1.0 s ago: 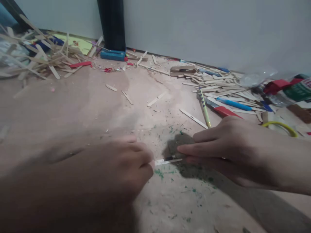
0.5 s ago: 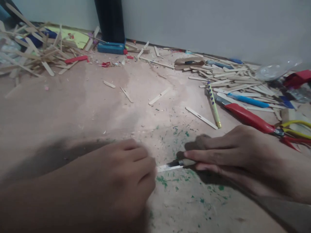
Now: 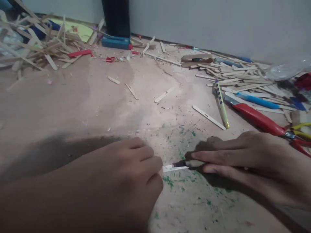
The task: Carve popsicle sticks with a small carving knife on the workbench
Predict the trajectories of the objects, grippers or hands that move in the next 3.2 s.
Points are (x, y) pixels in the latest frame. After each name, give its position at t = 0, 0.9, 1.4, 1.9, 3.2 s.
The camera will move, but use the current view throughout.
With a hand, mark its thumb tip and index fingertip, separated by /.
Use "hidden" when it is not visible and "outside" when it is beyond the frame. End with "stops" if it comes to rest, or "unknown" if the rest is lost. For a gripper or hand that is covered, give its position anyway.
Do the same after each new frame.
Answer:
left hand: (157, 190)/(144, 196) (157, 186)/(143, 197) (153, 180)/(149, 188) (160, 175)/(150, 187) (161, 172)/(180, 150)
right hand: (210, 164)/(187, 170) (206, 167)/(180, 163) unknown

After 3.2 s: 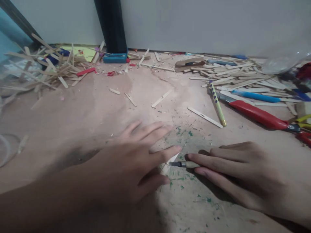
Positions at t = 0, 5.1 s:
small carving knife with pale handle: (195, 165) (214, 127)
left hand: (162, 172)/(179, 150) (148, 193)/(145, 183)
right hand: (199, 165)/(178, 158) (214, 127)/(200, 129)

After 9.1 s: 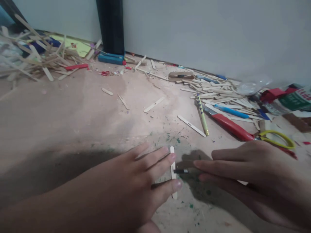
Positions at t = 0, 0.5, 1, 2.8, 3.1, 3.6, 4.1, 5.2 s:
wooden popsicle stick: (173, 172) (174, 172) (174, 172) (173, 170) (174, 170) (174, 168) (168, 164) (168, 166)
small carving knife with pale handle: hidden hidden (199, 170) (199, 167) (200, 166) (200, 165) (198, 161) (194, 162)
left hand: (166, 223)/(178, 181) (168, 217)/(179, 181) (168, 222)/(180, 183) (172, 231)/(177, 183) (172, 221)/(176, 182) (178, 203)/(169, 202) (154, 167)/(154, 172) (139, 164)/(151, 179)

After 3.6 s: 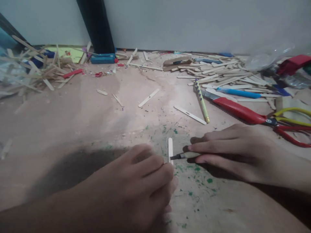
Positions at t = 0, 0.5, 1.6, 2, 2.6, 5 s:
wooden popsicle stick: (171, 159) (164, 156) (164, 158) (167, 158) (166, 159) (169, 158)
small carving knife with pale handle: (195, 155) (192, 150) (188, 152) (189, 151) (188, 155) hidden
left hand: (172, 191)/(167, 190) (148, 160)/(152, 165) (136, 158)/(150, 171) (140, 158)/(154, 167) (137, 156)/(148, 171) (147, 165)/(154, 167)
right hand: (196, 156)/(183, 157) (197, 147)/(182, 156) (196, 147)/(180, 156) (196, 153)/(177, 151) (197, 160)/(170, 152) unknown

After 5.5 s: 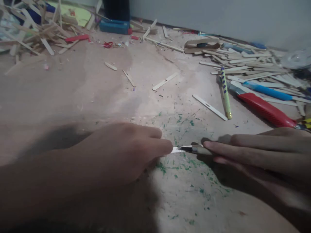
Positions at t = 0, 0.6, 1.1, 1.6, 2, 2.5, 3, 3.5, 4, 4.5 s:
left hand: (143, 148)/(147, 167) (136, 149)/(142, 168) (141, 148)/(145, 167) (141, 147)/(145, 166) (137, 149)/(144, 165) (135, 150)/(145, 167) unknown
right hand: (195, 190)/(179, 159) (219, 153)/(195, 148) (201, 198)/(186, 163) unknown

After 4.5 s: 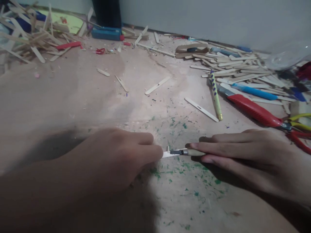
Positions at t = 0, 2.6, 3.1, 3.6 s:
wooden popsicle stick: (169, 154) (178, 163) (178, 166) (178, 157)
small carving knife with pale handle: (198, 153) (249, 123) (273, 127) hidden
left hand: (136, 152)/(144, 172) (173, 201)/(175, 181) (156, 221)/(185, 180) (160, 215)/(188, 173)
right hand: (202, 154)/(179, 156) (225, 130)/(222, 113) (234, 114)/(234, 127) unknown

